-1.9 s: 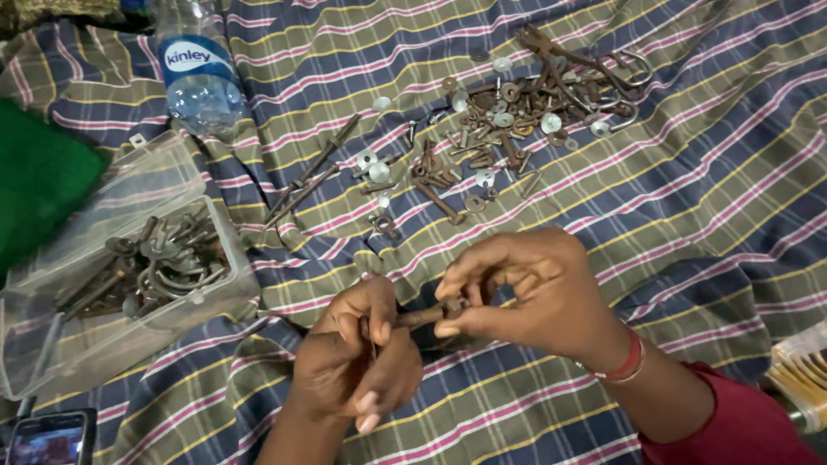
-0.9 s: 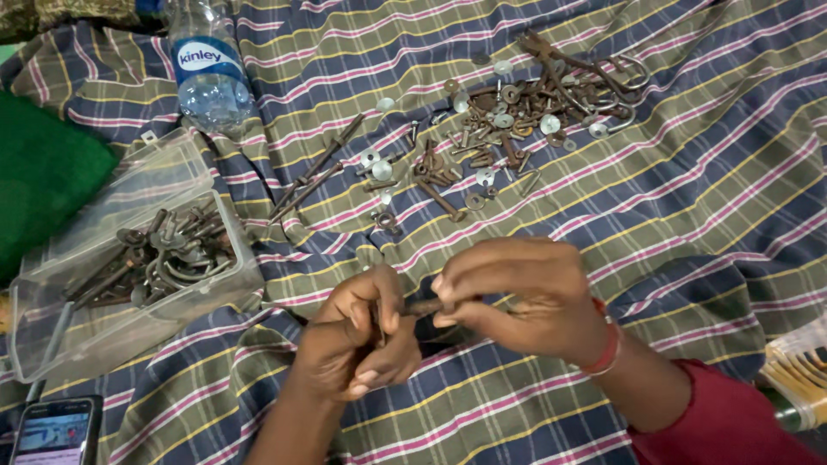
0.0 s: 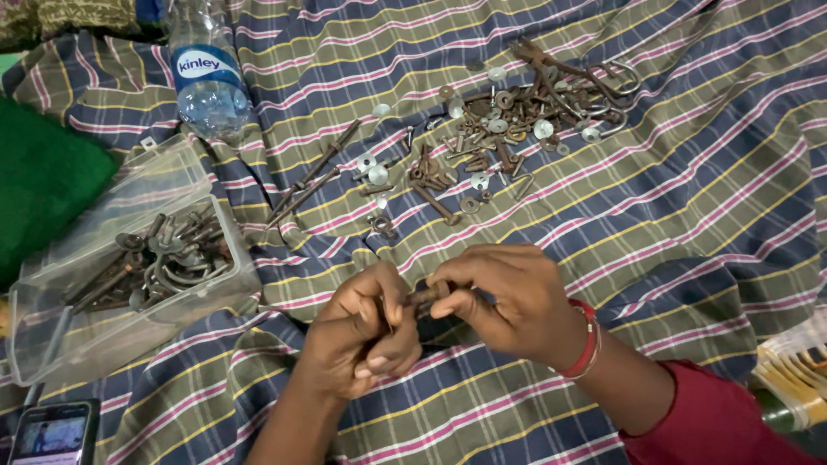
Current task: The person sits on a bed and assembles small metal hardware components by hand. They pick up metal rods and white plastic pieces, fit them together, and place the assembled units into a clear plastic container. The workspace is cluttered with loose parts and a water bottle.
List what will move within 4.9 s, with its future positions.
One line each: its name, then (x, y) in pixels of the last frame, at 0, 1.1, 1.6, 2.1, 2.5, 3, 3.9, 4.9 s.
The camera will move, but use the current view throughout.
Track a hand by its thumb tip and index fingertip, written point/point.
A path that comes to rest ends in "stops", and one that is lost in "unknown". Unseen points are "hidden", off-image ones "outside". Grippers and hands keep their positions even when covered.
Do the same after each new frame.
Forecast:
rusty bolt with wide round head: (413, 298) (419, 300) (407, 298) (396, 285) (389, 314) (388, 301) (396, 325) (378, 307)
rusty nut: (439, 292) hidden hidden hidden hidden hidden hidden (399, 301)
left hand: (360, 304)/(389, 314) (375, 295)/(396, 308) (383, 294)/(399, 311) (353, 238)/(388, 274) (365, 247)/(358, 297) (359, 239)/(360, 288) (366, 246)/(366, 309) (342, 229)/(348, 290)
right hand: (432, 308)/(439, 281) (432, 304)/(458, 291) (416, 280)/(420, 297) (422, 303)/(409, 277) (406, 338)/(399, 306) (404, 310)/(407, 282) (408, 341)/(440, 315) (392, 328)/(395, 322)

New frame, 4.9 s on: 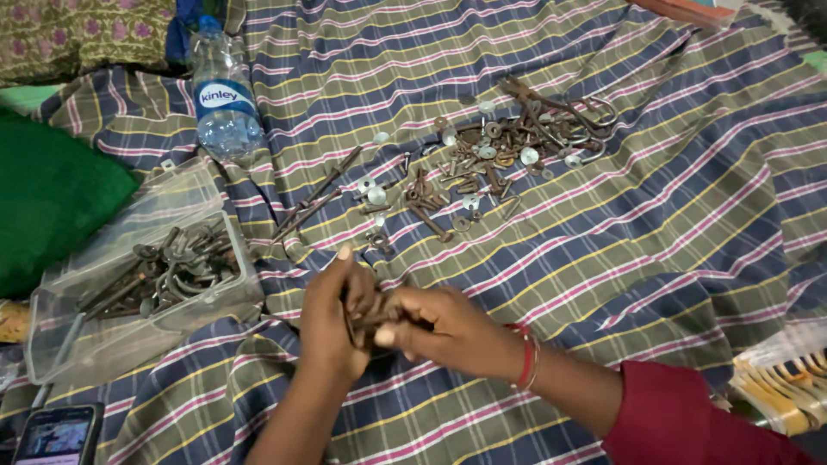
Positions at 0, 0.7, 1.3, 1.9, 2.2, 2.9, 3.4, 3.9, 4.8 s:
rusty bolt with wide round head: (371, 319) (335, 322) hidden hidden hidden hidden hidden hidden hidden
rusty nut: (390, 314) (353, 317) hidden hidden hidden hidden hidden hidden hidden
long metal rod: (308, 213) (308, 213) (308, 213) (308, 213) (308, 213) (308, 213) (308, 213) (307, 213) (332, 223)
left hand: (340, 248)/(344, 303) (312, 247)/(319, 307) (122, 220)/(148, 256) (189, 233)/(184, 257) (243, 235)/(236, 252) (391, 295)/(388, 265) (392, 295)/(391, 263) (326, 259)/(312, 232) (327, 264)/(317, 228)
right hand: (383, 338)/(386, 334) (407, 341)/(391, 294) (391, 339)/(381, 305) (386, 344)/(378, 307) (387, 340)/(379, 307) (429, 222)/(426, 209) (412, 208)/(405, 191) (450, 241)/(452, 221) (446, 241)/(439, 238)

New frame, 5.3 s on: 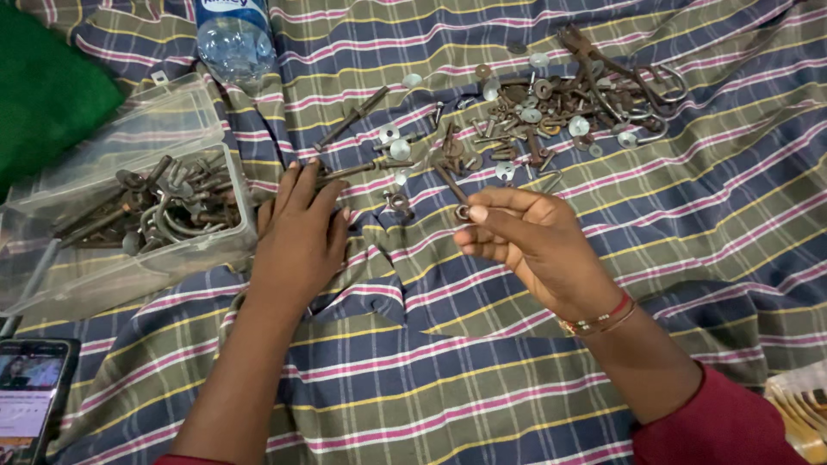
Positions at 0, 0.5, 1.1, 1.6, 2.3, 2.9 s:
rusty hex bolt: (452, 186) (452, 186) (452, 186) (453, 192) (421, 227) (424, 238)
small metal nut: (463, 212) (458, 218) (523, 165) (496, 183) (457, 208) (442, 227)
left hand: (345, 215)/(341, 182) (346, 216)/(341, 182) (369, 253)/(402, 229) (392, 246)/(408, 226) (411, 227)/(421, 214) (421, 239)/(435, 232)
right hand: (484, 210)/(469, 202) (478, 223)/(464, 205) (537, 175)/(532, 163) (467, 220)/(463, 200) (459, 220)/(455, 200) (455, 248)/(451, 220)

